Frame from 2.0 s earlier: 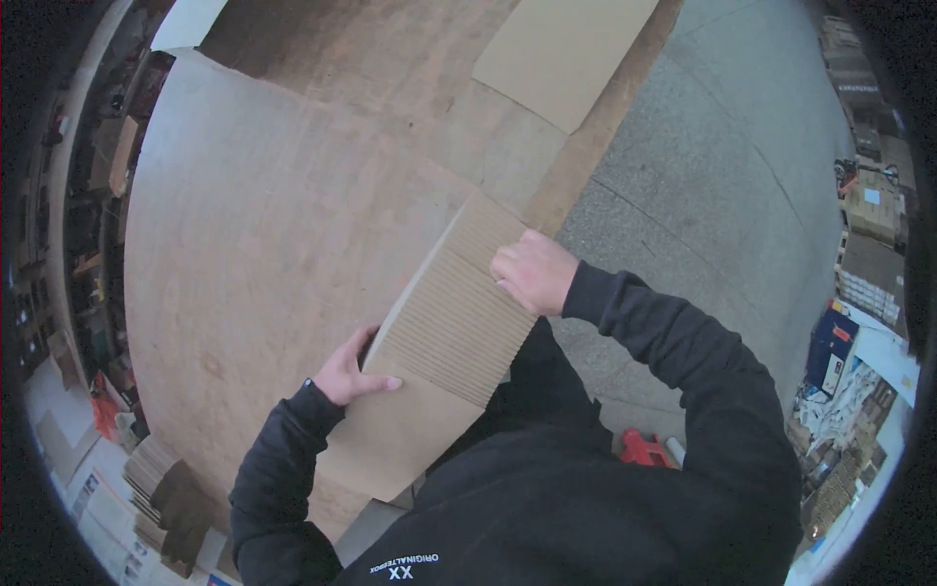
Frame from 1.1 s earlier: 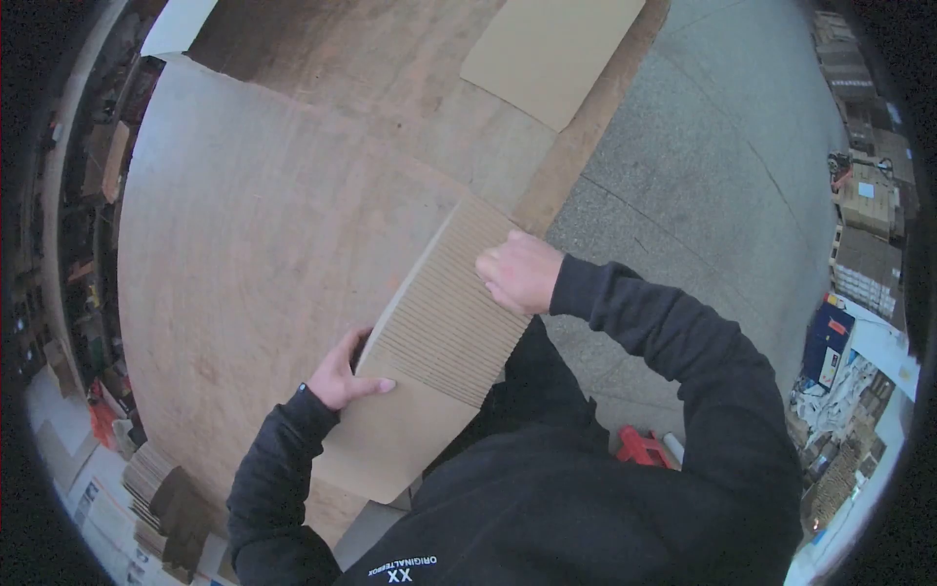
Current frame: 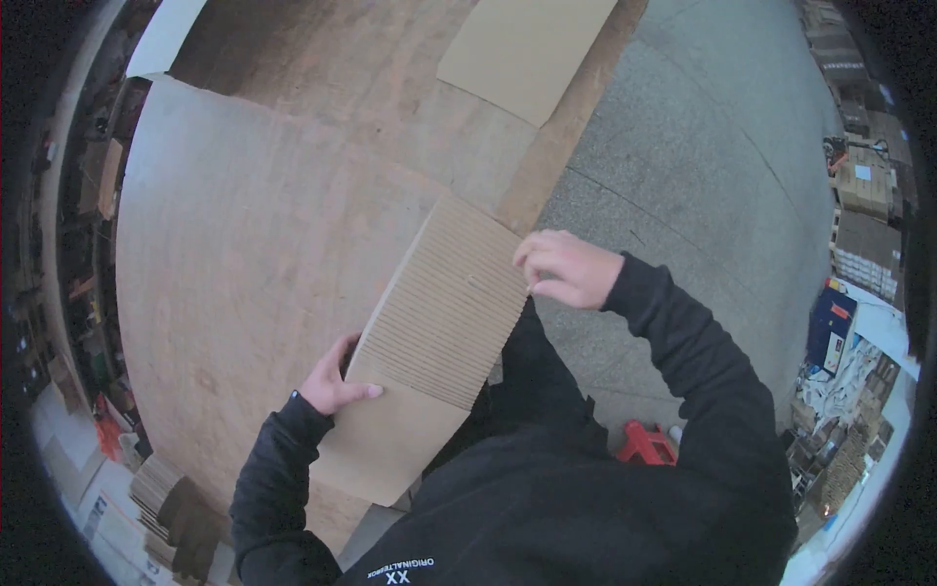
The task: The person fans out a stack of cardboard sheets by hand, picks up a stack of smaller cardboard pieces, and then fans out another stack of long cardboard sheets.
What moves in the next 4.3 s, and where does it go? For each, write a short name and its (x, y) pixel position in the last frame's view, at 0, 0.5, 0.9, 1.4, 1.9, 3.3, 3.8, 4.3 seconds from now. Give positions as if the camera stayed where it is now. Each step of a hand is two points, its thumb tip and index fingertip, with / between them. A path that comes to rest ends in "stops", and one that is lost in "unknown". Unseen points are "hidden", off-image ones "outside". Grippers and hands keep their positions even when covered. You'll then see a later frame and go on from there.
fanned stack of brown cardboard sheets: (427, 349) (437, 348) (433, 352) (403, 340) (359, 327) (531, 50) stops
left hand: (379, 388)/(370, 336) (382, 387)/(371, 334) (383, 387)/(372, 333) (377, 424)/(327, 352) (353, 399)/(299, 359) (482, 60)/(455, 60) (488, 44)/(463, 46) (487, 44)/(460, 48)
right hand: (528, 288)/(536, 289) (625, 246)/(627, 249) (688, 231)/(681, 232) (660, 246)/(660, 256) (581, 249)/(580, 249) (574, 95)/(563, 95) (576, 69)/(563, 69) (573, 75)/(565, 77)

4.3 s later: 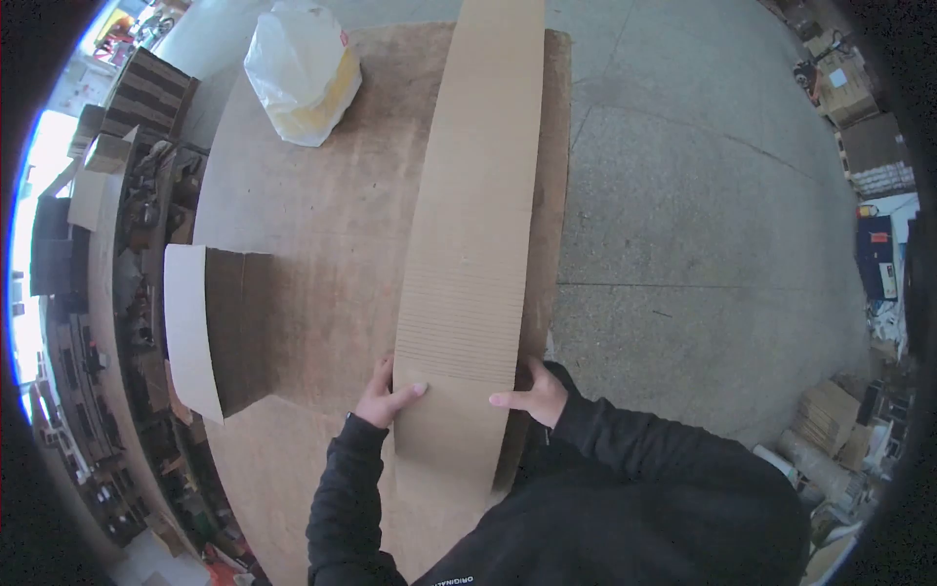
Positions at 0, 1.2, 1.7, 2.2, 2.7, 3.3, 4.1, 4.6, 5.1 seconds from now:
fanned stack of brown cardboard sheets: (458, 352) (458, 360) (464, 300) (465, 293) (471, 279) (461, 284) (462, 292) (460, 298) (460, 301)
left hand: (422, 383)/(411, 352) (415, 383)/(399, 343) (428, 207)/(412, 204) (436, 210)/(422, 199) (515, 248)/(479, 208) (511, 253)/(480, 213) (509, 261)/(477, 227) (512, 275)/(476, 233) (510, 279)/(476, 237)
right hand: (490, 396)/(498, 355) (497, 385)/(505, 350) (509, 241)/(524, 220) (506, 237)/(521, 216) (521, 209)/(539, 216) (520, 209)/(537, 217) (515, 224)/(536, 221) (514, 234)/(534, 221) (515, 239)/(535, 223)

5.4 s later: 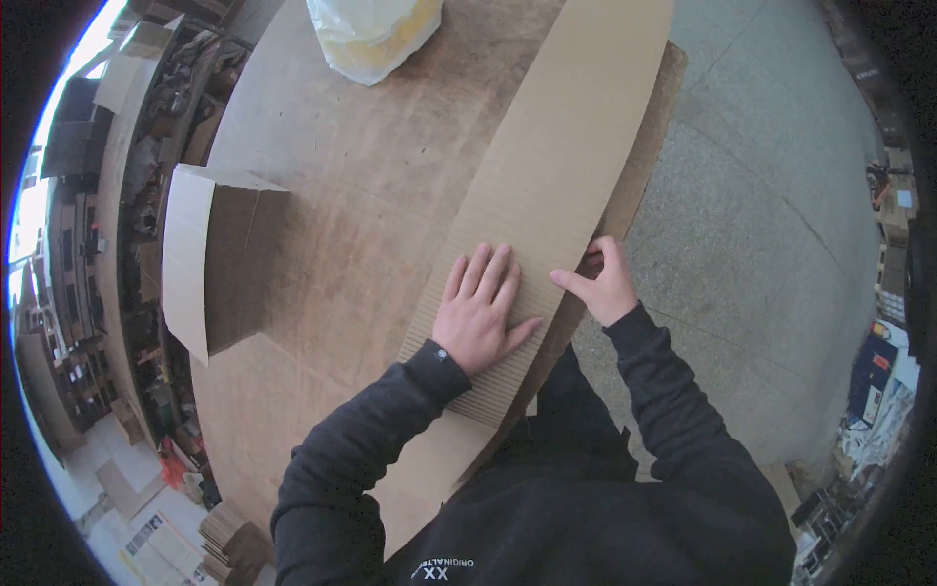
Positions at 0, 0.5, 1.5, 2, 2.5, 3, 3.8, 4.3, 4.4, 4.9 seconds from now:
fanned stack of brown cardboard sheets: (480, 319) (475, 323) (470, 332) (465, 342) (462, 344) (460, 350) (448, 402) (439, 404) (439, 402) (453, 396)
left hand: (540, 320)/(517, 267) (537, 329)/(513, 273) (527, 344)/(504, 289) (524, 353)/(500, 294) (519, 359)/(497, 298) (514, 363)/(492, 309) (397, 323)/(418, 289) (404, 333)/(419, 295) (407, 334)/(419, 296) (484, 380)/(469, 331)
right hand: (557, 275)/(586, 251) (555, 286)/(588, 257) (548, 296)/(587, 273) (545, 308)/(584, 286) (543, 306)/(582, 284) (538, 316)/(576, 295) (528, 377)/(558, 342) (505, 376)/(543, 345) (503, 375)/(542, 345) (539, 336)/(555, 327)

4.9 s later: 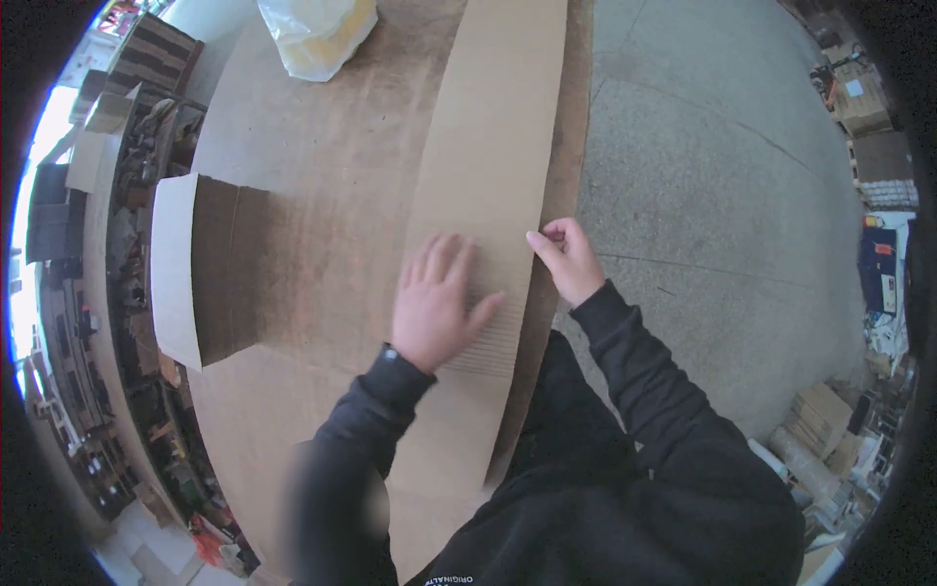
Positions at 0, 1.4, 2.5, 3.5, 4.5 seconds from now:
fanned stack of brown cardboard sheets: (461, 322) (451, 315) (449, 325) (449, 340) (444, 351)
left hand: (487, 285)/(458, 237) (505, 294)/(474, 246) (506, 315)/(467, 265) (504, 337)/(467, 283) (502, 349)/(461, 298)
right hand: (531, 234)/(546, 230) (519, 240)/(538, 237) (512, 266)/(536, 238) (509, 279)/(535, 253) (504, 303)/(532, 276)

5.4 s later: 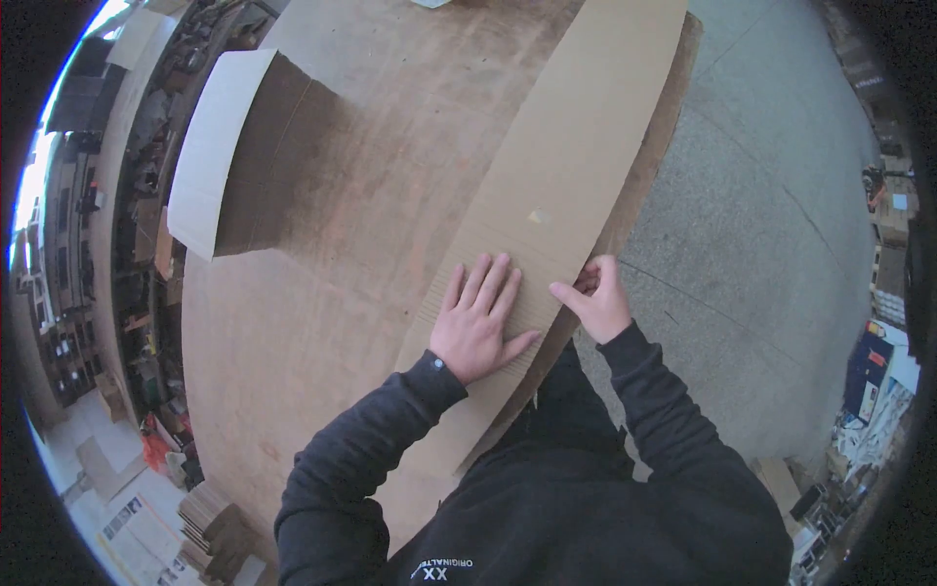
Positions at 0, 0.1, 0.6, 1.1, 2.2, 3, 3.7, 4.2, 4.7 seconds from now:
fanned stack of brown cardboard sheets: (483, 318) (482, 319) (479, 325) (475, 335) (471, 341) (465, 351) (462, 355) (458, 363) (454, 367)
left hand: (539, 335)/(519, 270) (539, 336)/(518, 272) (535, 339)/(513, 280) (527, 354)/(508, 293) (522, 361)/(501, 305) (516, 374)/(498, 315) (512, 379)/(492, 325) (507, 389)/(486, 335) (503, 392)/(484, 337)
right hand: (552, 283)/(583, 269) (551, 287)/(582, 273) (551, 290)/(580, 275) (545, 299)/(571, 289) (540, 311)/(565, 298) (534, 319)/(560, 305) (530, 328)/(556, 313) (523, 339)/(549, 326) (518, 345)/(545, 331)

